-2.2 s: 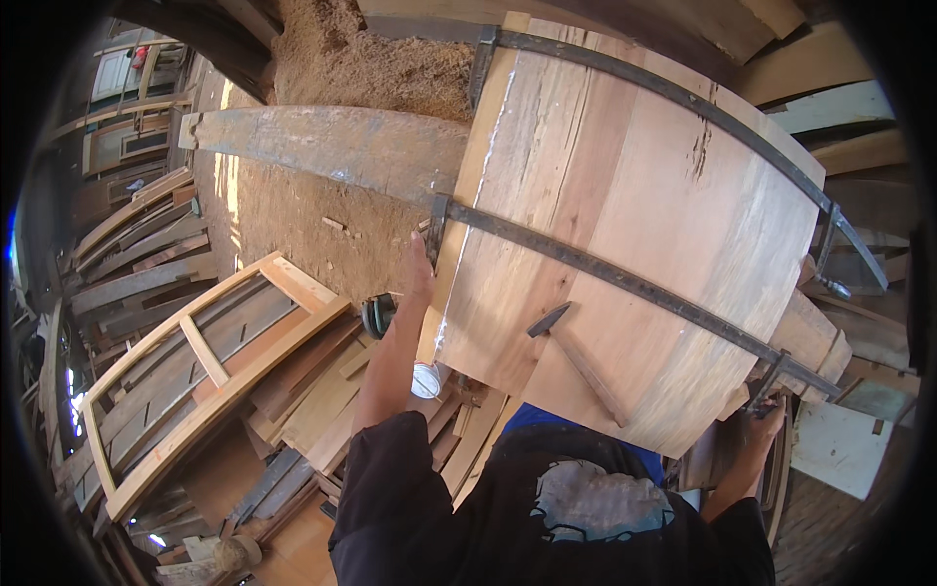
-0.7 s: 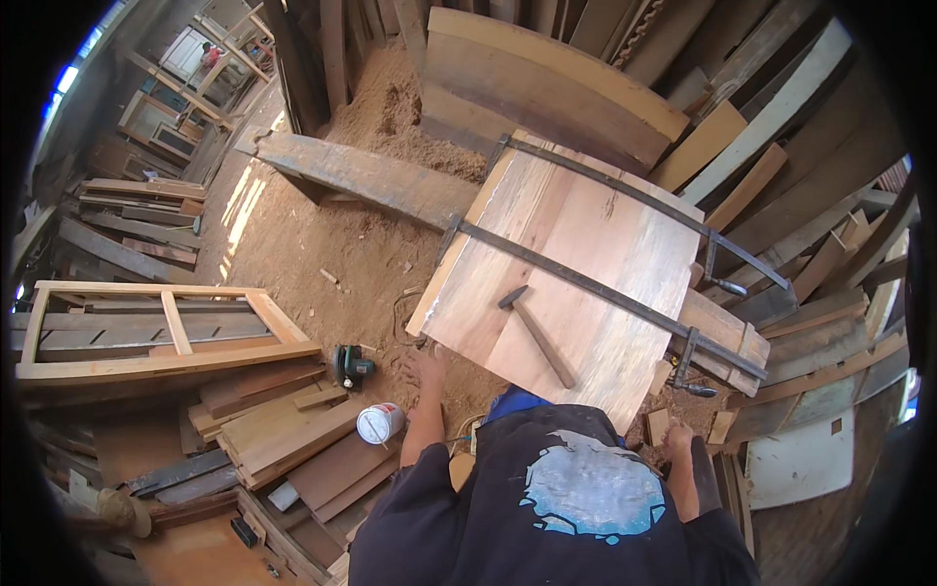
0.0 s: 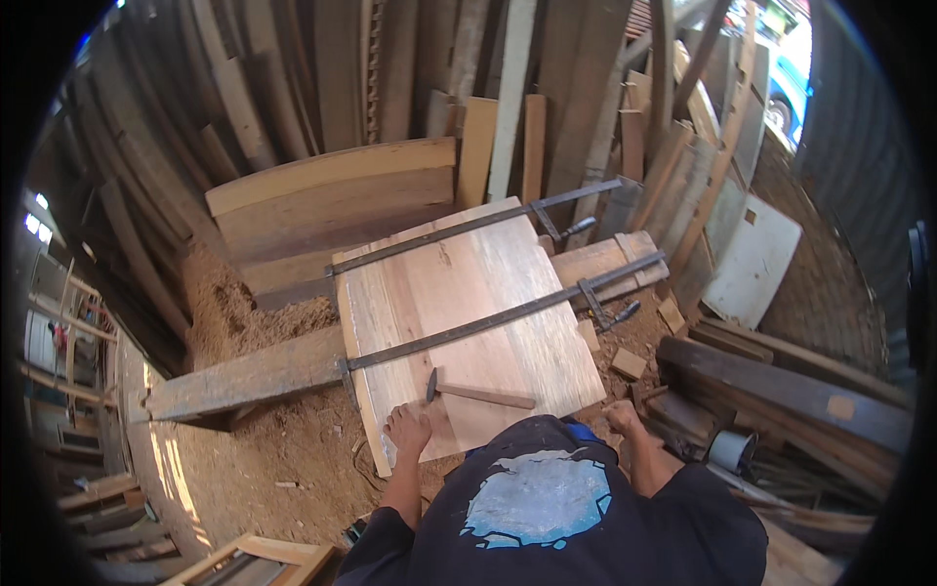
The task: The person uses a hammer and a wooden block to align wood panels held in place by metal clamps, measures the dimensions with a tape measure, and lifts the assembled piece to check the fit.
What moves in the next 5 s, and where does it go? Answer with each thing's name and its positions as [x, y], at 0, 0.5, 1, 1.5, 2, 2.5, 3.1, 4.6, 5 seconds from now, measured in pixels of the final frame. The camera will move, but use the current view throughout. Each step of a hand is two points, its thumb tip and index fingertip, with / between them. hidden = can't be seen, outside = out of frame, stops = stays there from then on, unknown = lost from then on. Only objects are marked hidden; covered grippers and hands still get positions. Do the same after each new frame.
yellow and black tape measure: hidden [603, 308] [603, 308] [603, 308] [603, 308] [603, 308] [603, 308] hidden [592, 376]
left hand: [423, 416]/[405, 407] [459, 370]/[442, 355] [448, 360]/[423, 353] [472, 444]/[449, 434] [476, 450]/[457, 440] [465, 443]/[451, 434] [430, 432]/[412, 452] [443, 448]/[430, 460] [450, 447]/[430, 456]
right hand: [605, 410]/[607, 417] [591, 508]/[590, 512] [600, 486]/[599, 491] [647, 374]/[649, 380] [557, 389]/[562, 387] [586, 401]/[588, 403] [604, 462]/[612, 457] [584, 354]/[591, 350] [588, 387]/[591, 385]

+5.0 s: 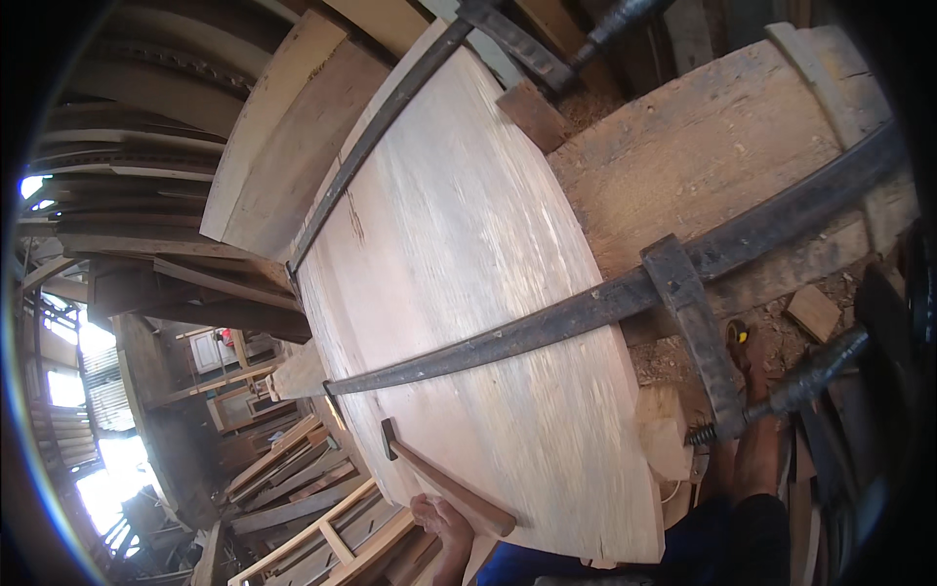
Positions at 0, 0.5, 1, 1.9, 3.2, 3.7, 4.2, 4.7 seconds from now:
yellow and black tape measure: [738, 335] [730, 543] [551, 558] [511, 560] [747, 552] [749, 534] [741, 545] [745, 550]
left hand: [438, 501]/[424, 501] [471, 500]/[465, 484] [535, 523]/[563, 529] [495, 557]/[501, 548] [401, 476]/[405, 472] stops
right hand: [736, 337]/[743, 330] [720, 549]/[745, 521] outside outside/[475, 558] [747, 559]/[746, 526] [744, 556]/[746, 520] [746, 554]/[745, 517] [746, 564]/[742, 529]

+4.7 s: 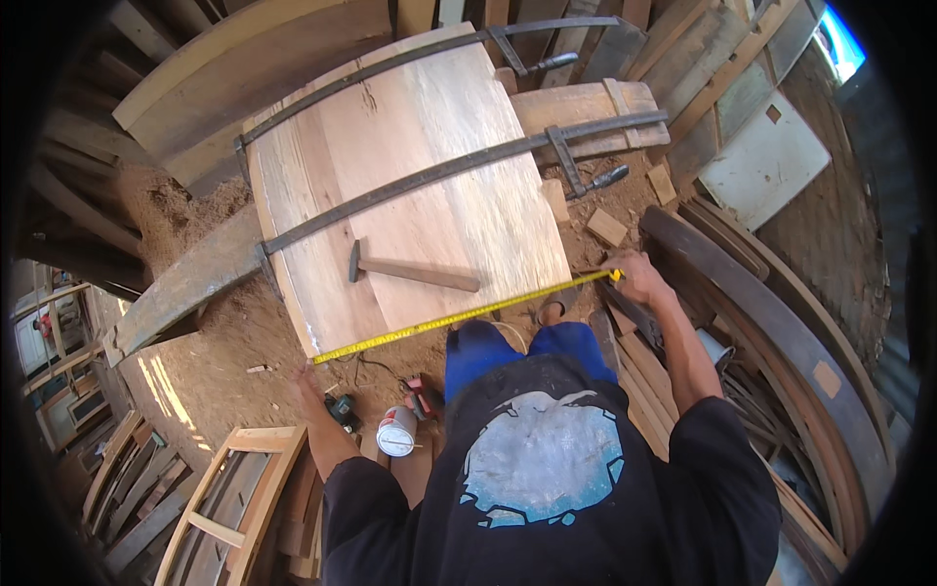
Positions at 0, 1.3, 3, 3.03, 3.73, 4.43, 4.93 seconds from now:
yellow and black tape measure: [615, 274] [491, 59] [496, 25] [497, 26] [511, 44] [639, 245] hidden
left hand: [308, 361]/[308, 361] [425, 183]/[402, 196] [424, 196]/[401, 215] [424, 195]/[401, 215] [421, 192]/[400, 213] [415, 188]/[391, 205] [397, 290]/[366, 311]
right hand: [621, 286]/[606, 268] [490, 65]/[481, 55] [498, 30]/[488, 25] [499, 30]/[489, 25] [514, 48]/[502, 43] [636, 236]/[643, 219] [607, 190]/[603, 171]

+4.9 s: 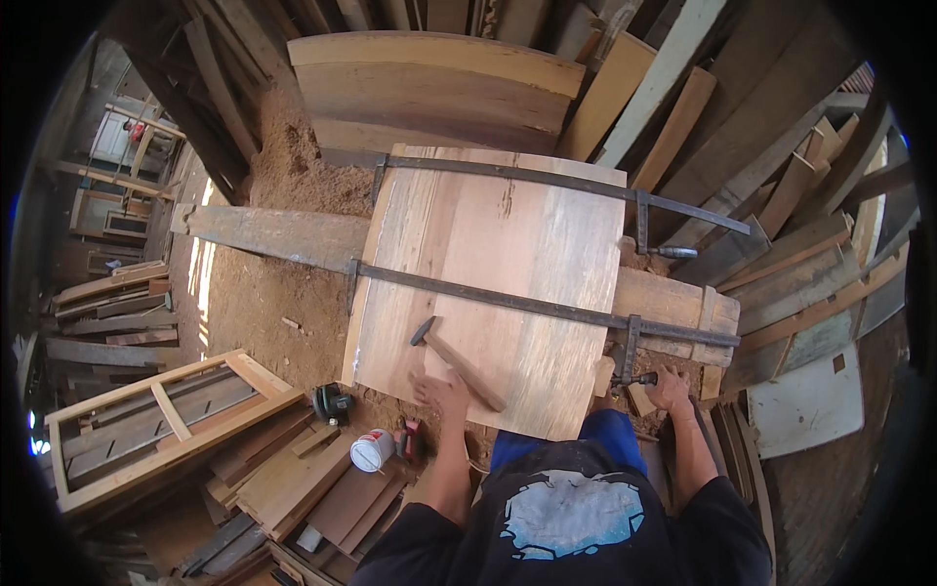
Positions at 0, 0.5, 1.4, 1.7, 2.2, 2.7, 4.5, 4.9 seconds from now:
metal bar clamp: [542, 308] [542, 308] [551, 316] [561, 317] [559, 324] [570, 324] [600, 302] [600, 302]
metal bar clamp: [568, 182] [568, 182] [568, 182] [568, 182] [568, 182] [568, 182] [604, 204] [601, 203]
left hand: [449, 370]/[416, 369] [411, 397]/[422, 397] [417, 412]/[399, 414] [622, 406]/[619, 384] [647, 393]/[647, 371] [651, 387]/[649, 382] [668, 264]/[666, 258] [665, 266]/[666, 265]
right hand: [656, 386]/[664, 368] [655, 389]/[659, 379] [650, 400]/[652, 391] [657, 390]/[657, 380] [658, 396]/[658, 388] [675, 374]/[670, 374] [706, 242]/[696, 243] [702, 248]/[695, 250]

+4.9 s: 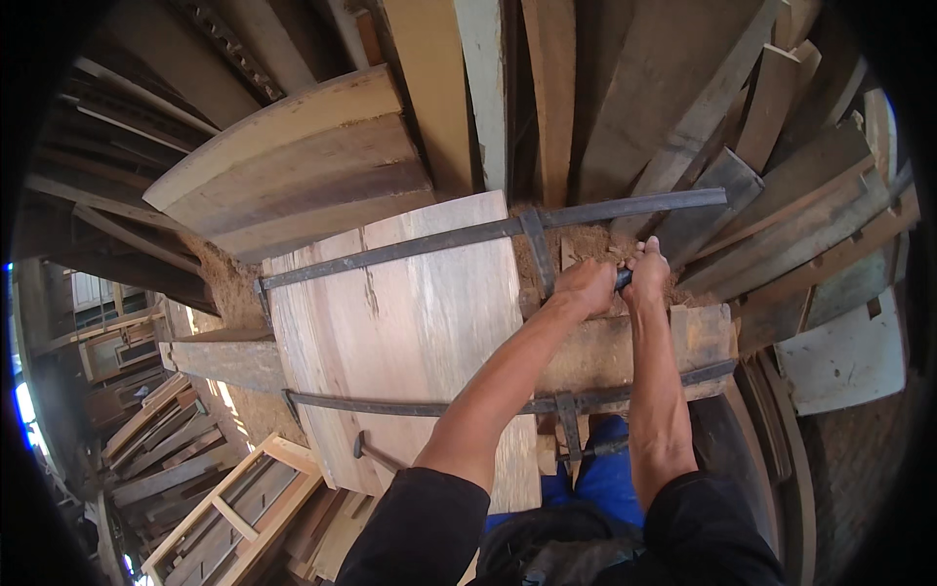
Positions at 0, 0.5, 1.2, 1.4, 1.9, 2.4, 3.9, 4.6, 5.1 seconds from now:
glued wooden panel: [403, 349] [403, 349] [409, 363] [416, 368] [407, 380] [390, 418] [271, 455] [213, 399] [199, 364]
metal bar clamp: [520, 407] [520, 407] [448, 415] [462, 412] [448, 431] [421, 494] [240, 583] [110, 457] [84, 417]
metal bar clamp: [495, 230] [487, 222] [475, 215] [484, 214] [483, 222] [468, 213] [185, 136] [104, 80] [109, 106]
left hand: [602, 293]/[604, 286] [526, 440]/[540, 448] [466, 496]/[482, 477] [470, 494]/[485, 473] [457, 509]/[471, 493] [440, 523]/[453, 506] outside/[296, 578] [208, 541]/[212, 537] [169, 511]/[184, 504]
right hand: [656, 237]/[644, 245] [701, 202]/[692, 205] [704, 173]/[697, 178] [705, 173]/[695, 172] [713, 188]/[700, 187] [765, 174]/[742, 161] unknown

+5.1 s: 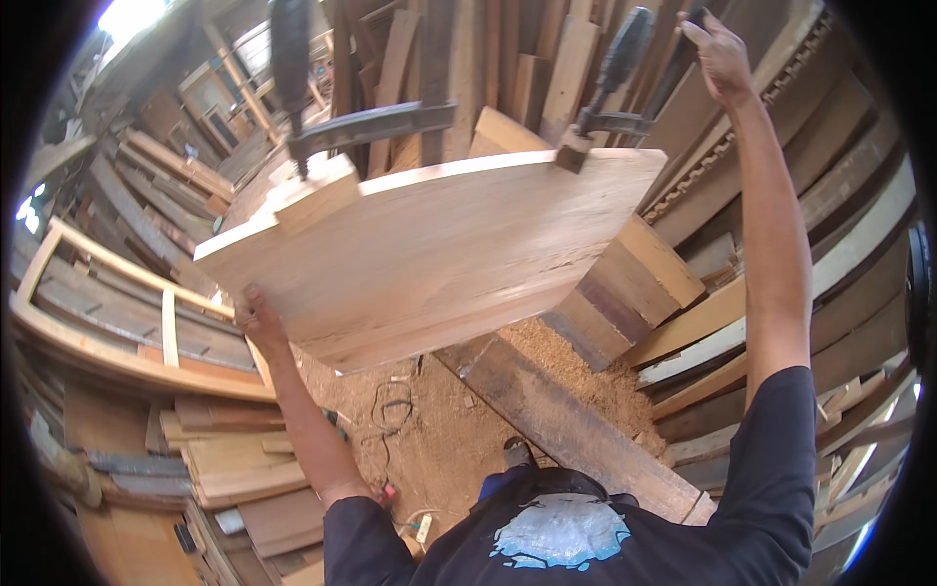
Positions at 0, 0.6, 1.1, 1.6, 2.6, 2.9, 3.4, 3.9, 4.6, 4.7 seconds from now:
glued wooden panel: [439, 256] [449, 245] [456, 234] [545, 249] [425, 346] [489, 254] [464, 233] [417, 252] [422, 267] [428, 267]
metal bar clamp: [373, 123] [271, 115] [290, 113] [336, 128] [250, 130] [234, 131] [273, 87] [325, 109] [442, 119] [449, 118]
metal bar clamp: [644, 95] [614, 103] [585, 111] [659, 106] [296, 289] [443, 138] [591, 99] [594, 98] [662, 131] [669, 133]
left hand: [249, 288]/[260, 302] [213, 256]/[228, 254] [216, 213]/[181, 214] [188, 239]/[174, 228] [176, 267]/[159, 249] [196, 223]/[183, 218] [239, 162]/[202, 162] [197, 246]/[176, 252] [265, 301]/[260, 286] [268, 300]/[262, 286]

